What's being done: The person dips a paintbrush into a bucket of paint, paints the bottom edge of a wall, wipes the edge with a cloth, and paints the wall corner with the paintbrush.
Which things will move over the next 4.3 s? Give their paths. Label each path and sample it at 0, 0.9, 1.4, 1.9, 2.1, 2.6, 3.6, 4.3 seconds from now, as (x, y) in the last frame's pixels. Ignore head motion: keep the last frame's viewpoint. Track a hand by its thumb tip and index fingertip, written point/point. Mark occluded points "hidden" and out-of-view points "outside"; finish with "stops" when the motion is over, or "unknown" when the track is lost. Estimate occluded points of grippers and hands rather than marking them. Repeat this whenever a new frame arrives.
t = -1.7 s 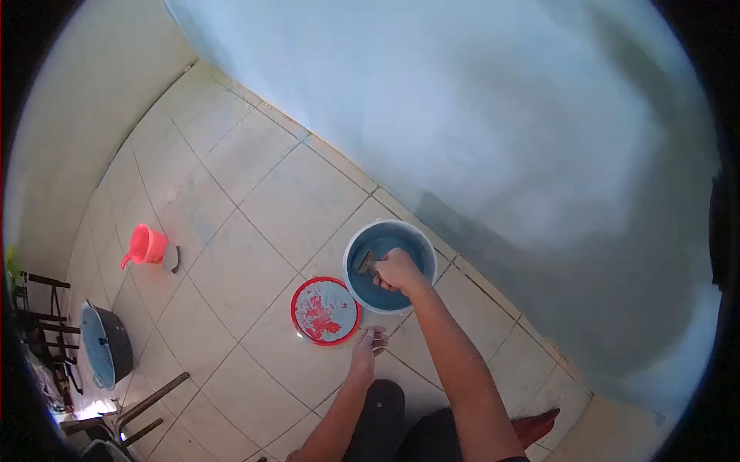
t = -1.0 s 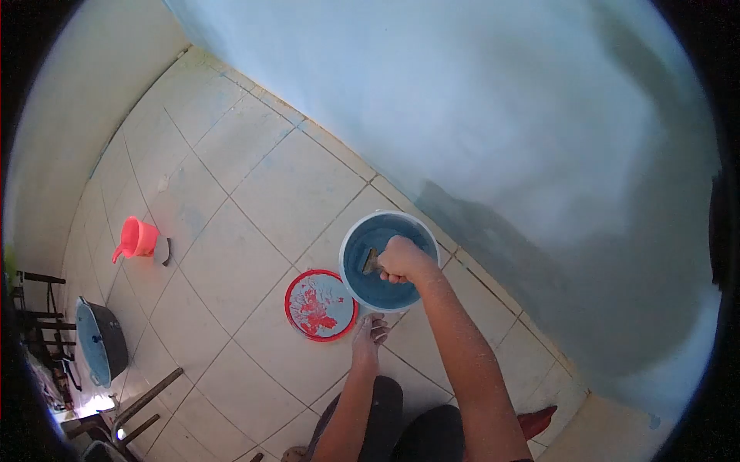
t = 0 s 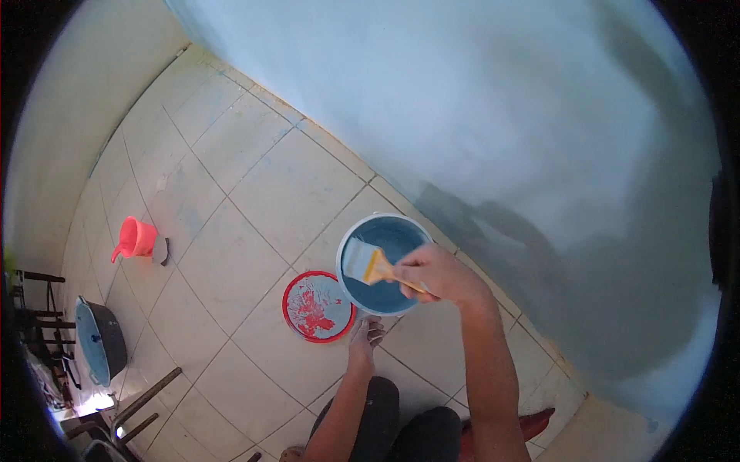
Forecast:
paintbrush with wooden handle: (376, 268) (403, 294) (514, 374) (534, 355) (532, 351) (537, 354) (533, 362) (548, 358)
left hand: (364, 321)/(376, 320) (373, 322)/(384, 321) (436, 347)/(442, 350) (482, 369)/(482, 374) (489, 375)/(489, 379) (485, 377)/(486, 382) (476, 387)/(480, 393) (485, 389)/(484, 395)
right hand: (396, 273)/(402, 288) (432, 312)/(423, 322) (516, 390)/(500, 385) (529, 368)/(524, 363) (527, 363)/(521, 359) (531, 367)/(525, 361) (528, 375)/(521, 371) (543, 370)/(538, 365)

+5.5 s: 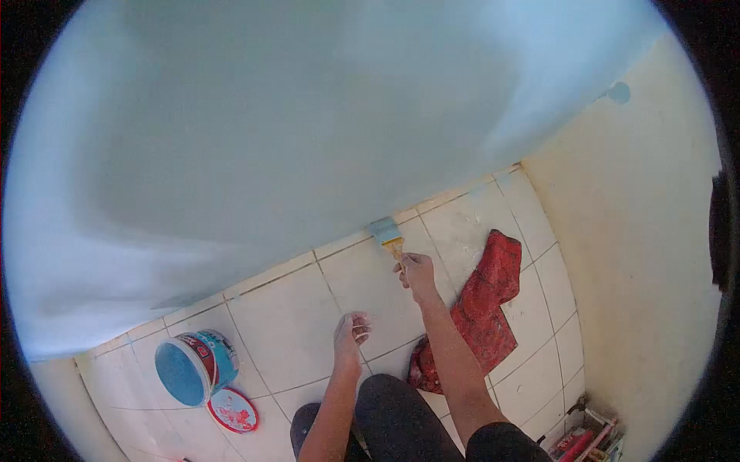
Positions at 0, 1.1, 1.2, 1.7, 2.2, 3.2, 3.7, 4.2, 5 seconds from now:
paintbrush with wooden handle: (393, 243) (395, 234) (401, 241) (411, 229) (420, 237) (406, 228) (393, 233) (385, 236) (380, 250)
left hand: (349, 316)/(363, 316) (347, 317)/(361, 316) (344, 318)/(358, 318) (343, 312)/(357, 313) (346, 314)/(358, 315) (353, 319)/(364, 318) (339, 322)/(352, 319) (342, 326)/(353, 323) (328, 326)/(338, 323)
right hand: (403, 254)/(397, 260) (403, 244)/(398, 250) (411, 252)/(404, 257) (420, 237)/(414, 244) (432, 250)/(424, 254) (418, 240)/(411, 247) (404, 251)/(396, 253) (395, 251)/(389, 263) (392, 268)/(383, 273)

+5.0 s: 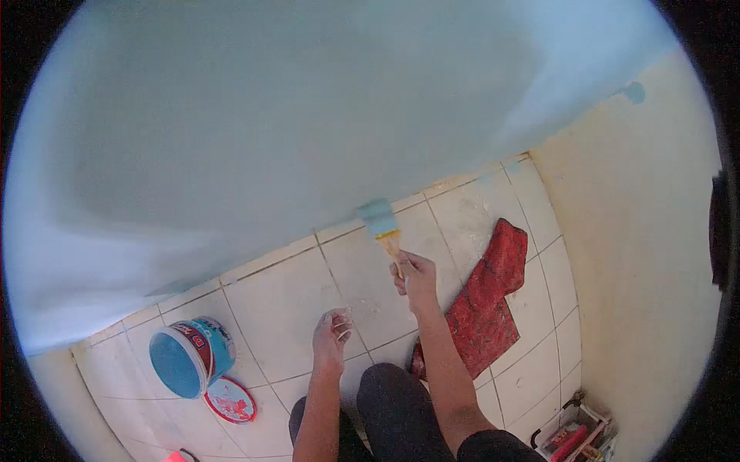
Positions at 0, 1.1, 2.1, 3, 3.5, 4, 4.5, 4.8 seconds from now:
paintbrush with wooden handle: (388, 236) (354, 239) (330, 247) (345, 250) (333, 254) (324, 242) (357, 333) (375, 460)
left hand: (331, 315)/(341, 312) (326, 314)/(338, 312) (325, 318)/(336, 316) (321, 317)/(332, 316) (321, 319)/(333, 317) (317, 320)/(329, 317) (311, 358)/(326, 357) (316, 426)/(335, 421)
right hand: (400, 255)/(390, 260) (366, 258)/(358, 265) (338, 263)/(334, 279) (353, 269)/(347, 281) (340, 268)/(333, 281) (330, 254)/(324, 265) (374, 358)/(363, 372) outside

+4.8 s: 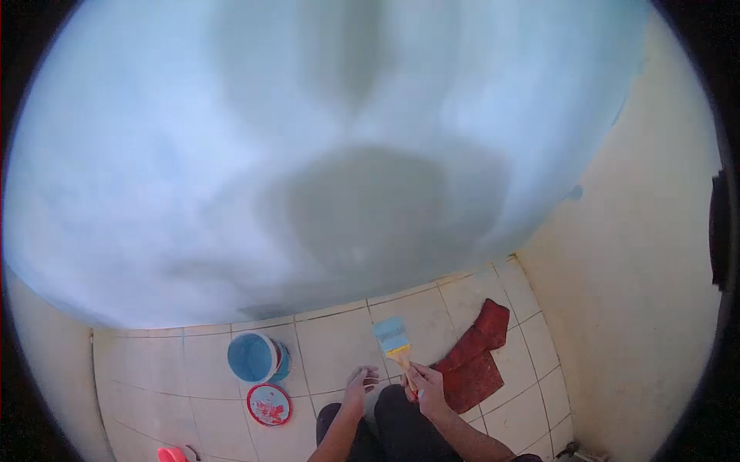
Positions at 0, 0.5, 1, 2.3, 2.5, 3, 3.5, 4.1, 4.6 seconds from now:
paintbrush with wooden handle: (399, 351) (406, 448) (376, 437) (353, 307) (354, 308) (355, 304) (344, 311) (335, 313) (335, 317)
left hand: (364, 370)/(375, 369) (358, 444)/(370, 439) (345, 439)/(356, 434) (335, 347)/(340, 345) (333, 345)/(339, 343) (335, 346)/(340, 345) (331, 351)/(337, 347) (323, 356)/(328, 355) (320, 356)/(325, 354)
right hand: (412, 367)/(404, 379) outside (392, 454)/(383, 452) (357, 315)/(353, 319) (359, 318)/(354, 319) (358, 311)/(354, 314) (349, 318)/(344, 323) (338, 320)/(335, 324) (339, 324)/(335, 328)

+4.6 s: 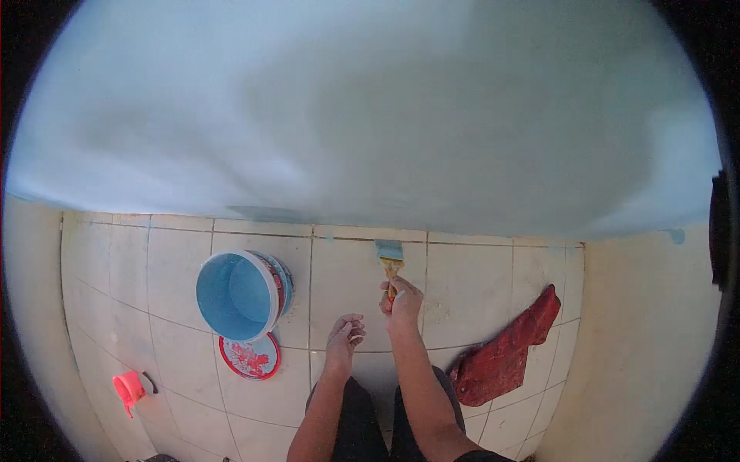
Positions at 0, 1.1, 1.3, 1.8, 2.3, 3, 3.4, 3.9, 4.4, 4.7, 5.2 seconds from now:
paintbrush with wooden handle: (392, 262) (242, 318) (213, 316) (227, 305) (210, 307) (256, 343) (470, 343) (531, 281) (507, 260) (511, 259) (505, 261)
left hand: (352, 323)/(359, 317) (284, 359)/(291, 353) (255, 362)/(258, 354) (248, 361)/(250, 354) (248, 358)/(247, 344) (242, 365)/(239, 350) (363, 372)/(364, 359) (497, 331)/(496, 324) (496, 303)/(495, 300) (487, 306)/(484, 303) (480, 314)/(479, 312)
right hand: (395, 276)/(387, 280) (266, 338)/(271, 335) (225, 318)/(236, 316) (235, 300)/(239, 296) (220, 301)/(232, 306) (282, 346)/(280, 343) (490, 362)/(472, 359) (534, 297)/(525, 297) (510, 274)/(501, 273) (515, 275)/(507, 272) (505, 276)/(501, 273)

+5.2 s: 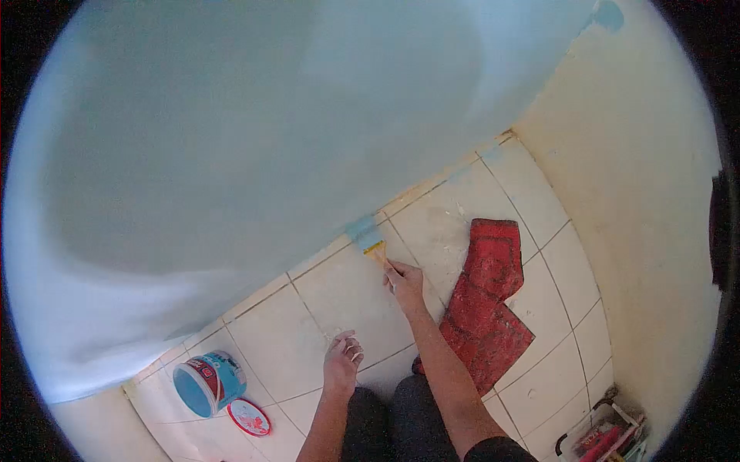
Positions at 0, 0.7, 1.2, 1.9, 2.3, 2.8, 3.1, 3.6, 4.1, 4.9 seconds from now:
paintbrush with wooden handle: (376, 249) (384, 235) (415, 231) (405, 218) (421, 232) (406, 213) (440, 223) (386, 295) (358, 303) (346, 307)
red cloth: (487, 306) (487, 306) (487, 306) (487, 306) (487, 306) (487, 306) (487, 306) (487, 306) (470, 311) (458, 284)
left hand: (344, 340)/(351, 333) (344, 333)/(351, 325) (342, 332)/(349, 324) (352, 324)/(358, 317) (349, 323)/(355, 317) (354, 324)/(361, 316) (355, 325)/(361, 317) (396, 315)/(403, 311) (369, 319)/(377, 322) (355, 321)/(364, 326)
right hand: (386, 267)/(382, 265) (395, 255)/(391, 252) (427, 250)/(421, 248) (416, 233)/(410, 239) (433, 250)/(426, 258) (420, 233)/(414, 236) (453, 242)/(447, 243) (407, 317)/(400, 323) (481, 247)/(494, 231) (393, 231)/(395, 208)

